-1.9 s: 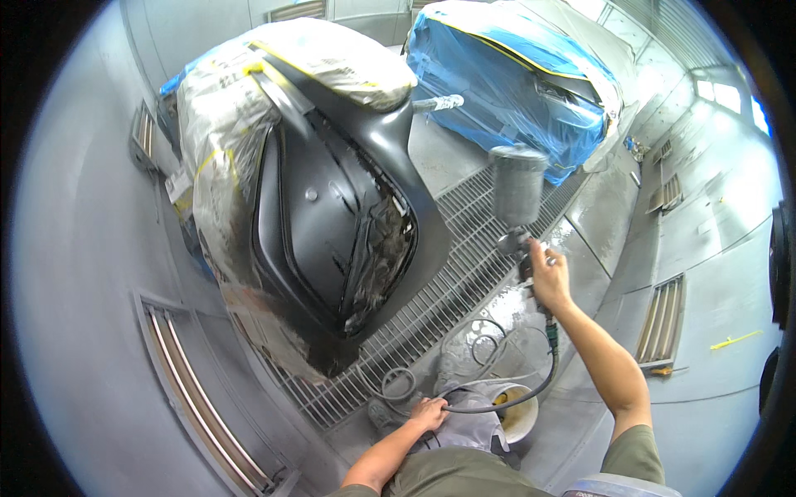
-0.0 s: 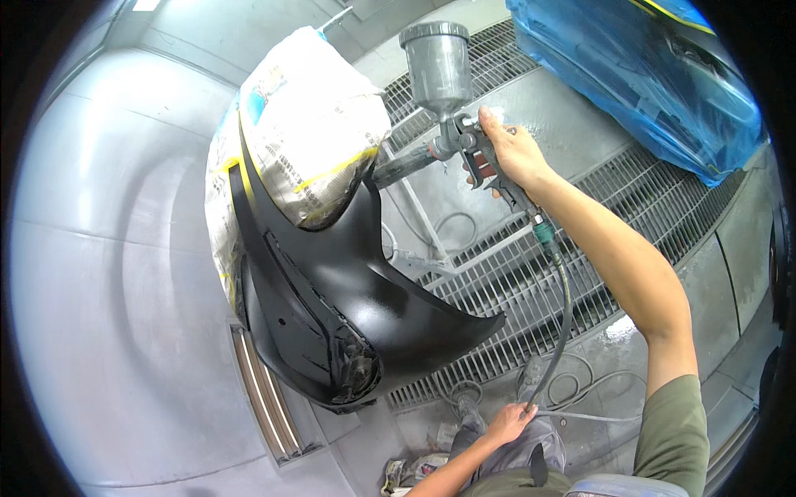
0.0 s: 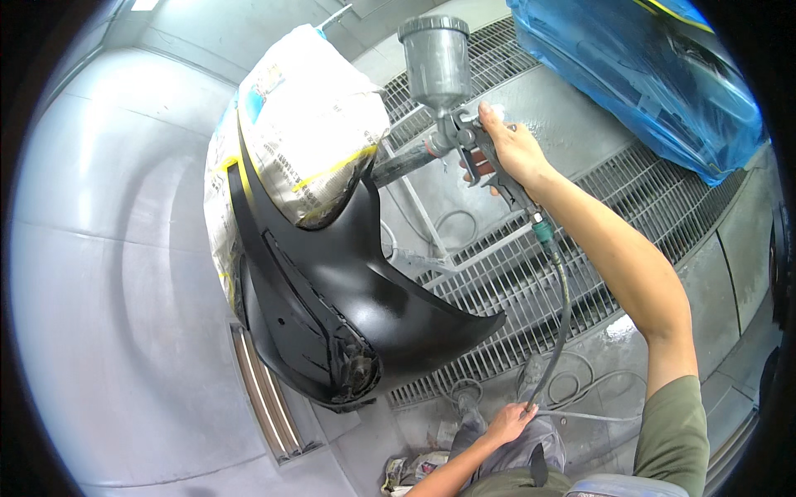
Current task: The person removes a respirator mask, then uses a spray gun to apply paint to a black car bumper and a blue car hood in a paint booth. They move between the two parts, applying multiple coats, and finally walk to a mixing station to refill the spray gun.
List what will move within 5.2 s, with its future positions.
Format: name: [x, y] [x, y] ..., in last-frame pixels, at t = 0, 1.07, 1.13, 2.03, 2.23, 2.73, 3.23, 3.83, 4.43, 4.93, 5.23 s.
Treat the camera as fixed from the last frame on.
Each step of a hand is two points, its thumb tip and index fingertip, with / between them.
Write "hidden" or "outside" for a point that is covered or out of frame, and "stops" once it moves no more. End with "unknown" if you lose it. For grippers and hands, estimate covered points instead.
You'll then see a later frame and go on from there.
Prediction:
gray spray gun with paint cup: [449, 104] [557, 284] [559, 287] [563, 375] [680, 391] hidden hidden hidden hidden hidden [707, 56]
gray air hose with green coupler: [562, 342] [544, 435] [542, 437] [492, 475] [531, 467] [707, 446] [765, 336] hidden hidden hidden hidden
left hand: [537, 408]/[531, 409] [495, 437]/[497, 428] [490, 438]/[493, 429] [469, 427]/[484, 421] [519, 414]/[533, 405] [554, 348]/[550, 338] [655, 241]/[654, 245] [700, 68]/[714, 69] unknown
right hand: [478, 100]/[460, 136] [567, 296]/[557, 316] [570, 300]/[562, 319] [552, 410]/[549, 396] [654, 440]/[651, 398] unknown

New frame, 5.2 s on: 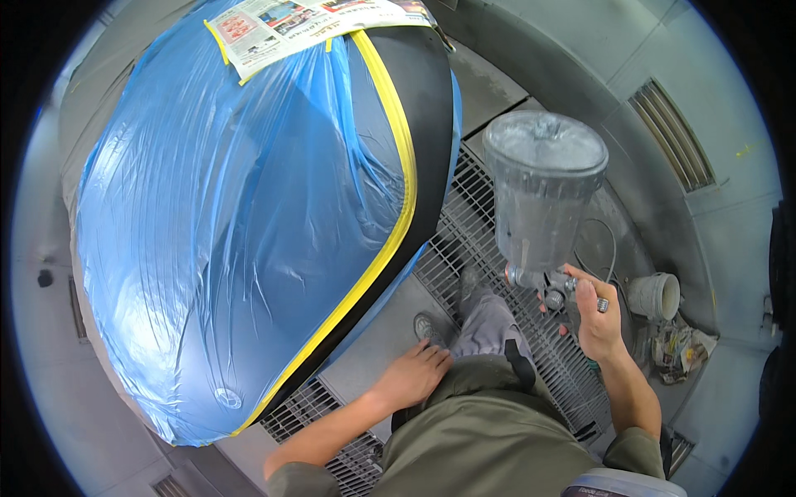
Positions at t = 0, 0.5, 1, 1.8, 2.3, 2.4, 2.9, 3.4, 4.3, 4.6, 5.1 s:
gray spray gun with paint cup: [545, 230] [524, 202] [485, 219] [491, 171] [420, 214] [471, 165] [453, 167] [452, 140] [445, 69] [442, 63] [445, 32]
left hand: [442, 378]/[448, 357] [424, 368]/[423, 349] [389, 367]/[386, 353] [387, 351]/[384, 347] [385, 350]/[383, 344] [384, 350]/[383, 343] [382, 351]/[378, 342] [387, 354]/[385, 346] [399, 343]/[395, 337] stops
right hand: [578, 280]/[553, 275] [569, 252]/[545, 245] [537, 282]/[515, 270] [551, 213]/[535, 217] [509, 281]/[491, 266] [541, 220]/[524, 224] [532, 206]/[522, 218] [529, 164]/[521, 184] [516, 72]/[512, 92] [527, 67]/[523, 84] [492, 20]/[505, 55]

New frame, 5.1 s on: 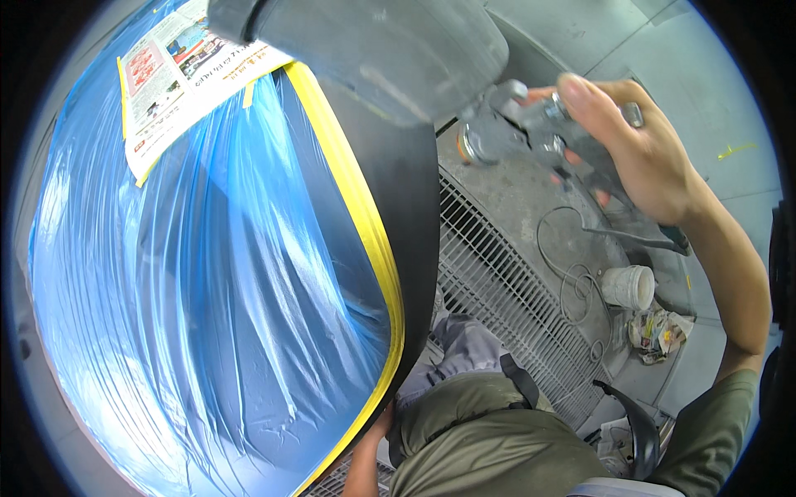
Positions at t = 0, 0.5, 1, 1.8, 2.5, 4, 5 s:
gray spray gun with paint cup: [448, 75] [402, 60] [372, 106] [378, 106] [373, 69] [443, 142] [442, 282]
gray air hose with green coupler: [622, 236] [616, 204] hidden hidden [604, 199] [623, 236] hidden
right hand: [550, 77]/[537, 116] [508, 53]/[500, 90] [520, 93]/[514, 118] [534, 99]/[525, 118] [489, 72]/[479, 106] [553, 147]/[528, 173] [560, 329]/[527, 317]

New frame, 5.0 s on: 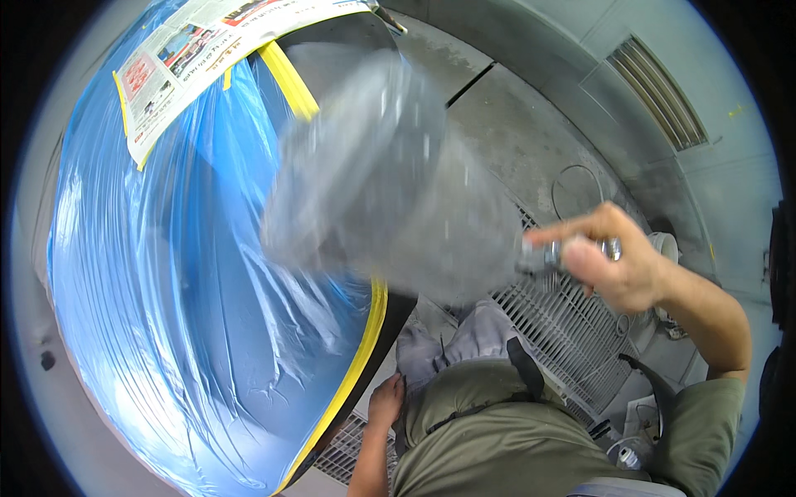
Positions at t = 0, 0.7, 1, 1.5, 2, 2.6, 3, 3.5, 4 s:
gray spray gun with paint cup: [423, 211] [469, 237] [458, 314] [514, 295] [457, 302] [455, 349] [514, 286] [549, 300] [512, 359]
gray air hose with green coupler: hidden hidden hidden hidden hidden hidden hidden [541, 430] [498, 462]
left hand: [401, 383]/[397, 376] [386, 395]/[382, 387] [394, 410]/[390, 403] [397, 436]/[399, 423] [392, 446]/[394, 432] [387, 448]/[390, 434] [392, 447]/[394, 433] [390, 460]/[394, 445] [360, 429]/[363, 382]
right hand: [560, 253]/[527, 251] [578, 309]/[533, 286] [563, 361]/[524, 342] [589, 341]/[545, 310] [529, 354]/[510, 321] [538, 394]/[513, 356] [571, 350]/[548, 306] [574, 347]/[545, 324] [524, 401]/[498, 386]

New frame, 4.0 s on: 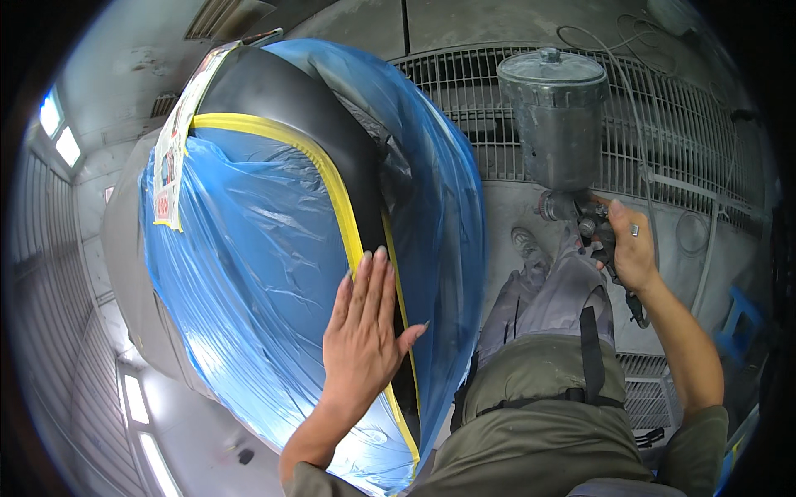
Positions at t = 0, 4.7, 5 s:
gray spray gun with paint cup: [560, 162] outside outside
gray air hose with green coupler: [639, 313] outside [669, 72]
right hand: [611, 200]/[582, 208] outside/[581, 1] [589, 2]/[573, 11]

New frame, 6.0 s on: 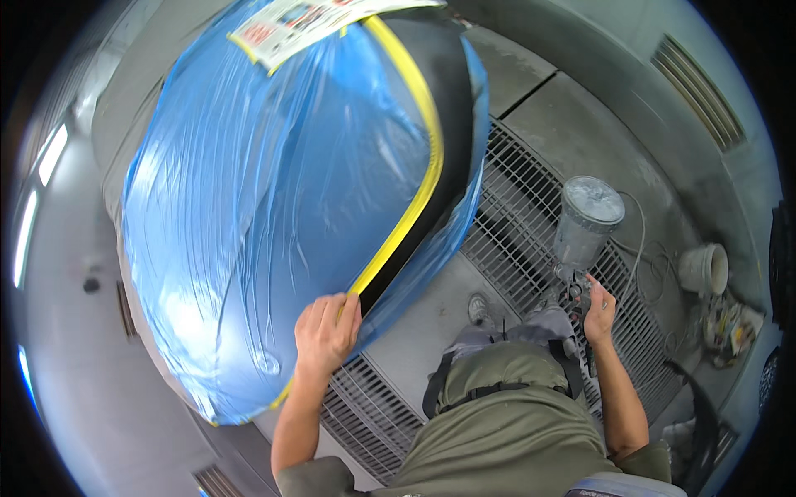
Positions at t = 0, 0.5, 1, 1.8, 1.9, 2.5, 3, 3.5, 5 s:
gray spray gun with paint cup: [580, 246] [584, 262] [610, 216] [527, 86] [492, 67] [576, 121] [553, 63] [496, 24] outside
gray air hose with green coupler: [587, 354] [645, 276] [673, 243] [668, 131] [657, 112] [637, 127] [631, 107] [569, 31] hidden
left hand: [354, 305]/[355, 298] [419, 308]/[431, 293] [547, 289]/[557, 272] [559, 240]/[557, 228] [556, 229]/[555, 216] [604, 133]/[612, 144] [577, 66]/[589, 73] [518, 27]/[522, 30] outside
right hand: [596, 282]/[581, 276] [600, 296]/[588, 286] [630, 246]/[619, 241] [583, 104]/[563, 119] [555, 81]/[538, 96] [606, 151]/[600, 123] [631, 114]/[627, 103] [566, 33]/[568, 30] outside

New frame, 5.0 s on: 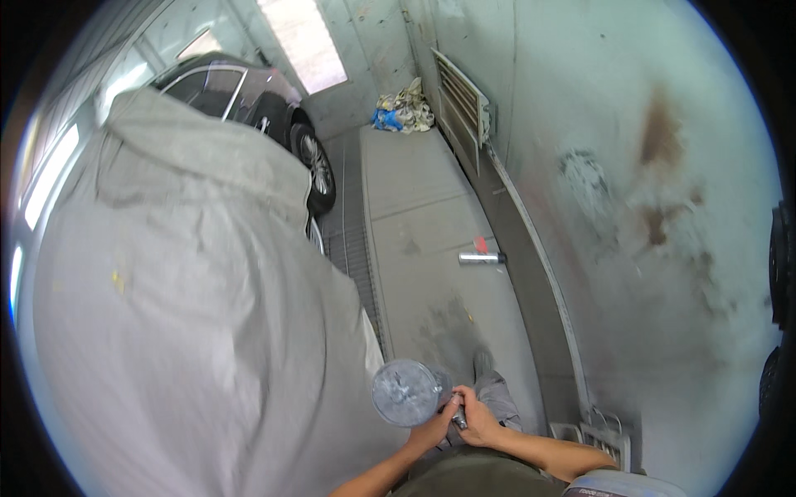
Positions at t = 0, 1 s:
gray spray gun with paint cup: [423, 395] [357, 85]
left hand: [452, 400]/[451, 399] [349, 73]/[348, 61]
right hand: [455, 422]/[452, 386] [381, 102]/[371, 101]

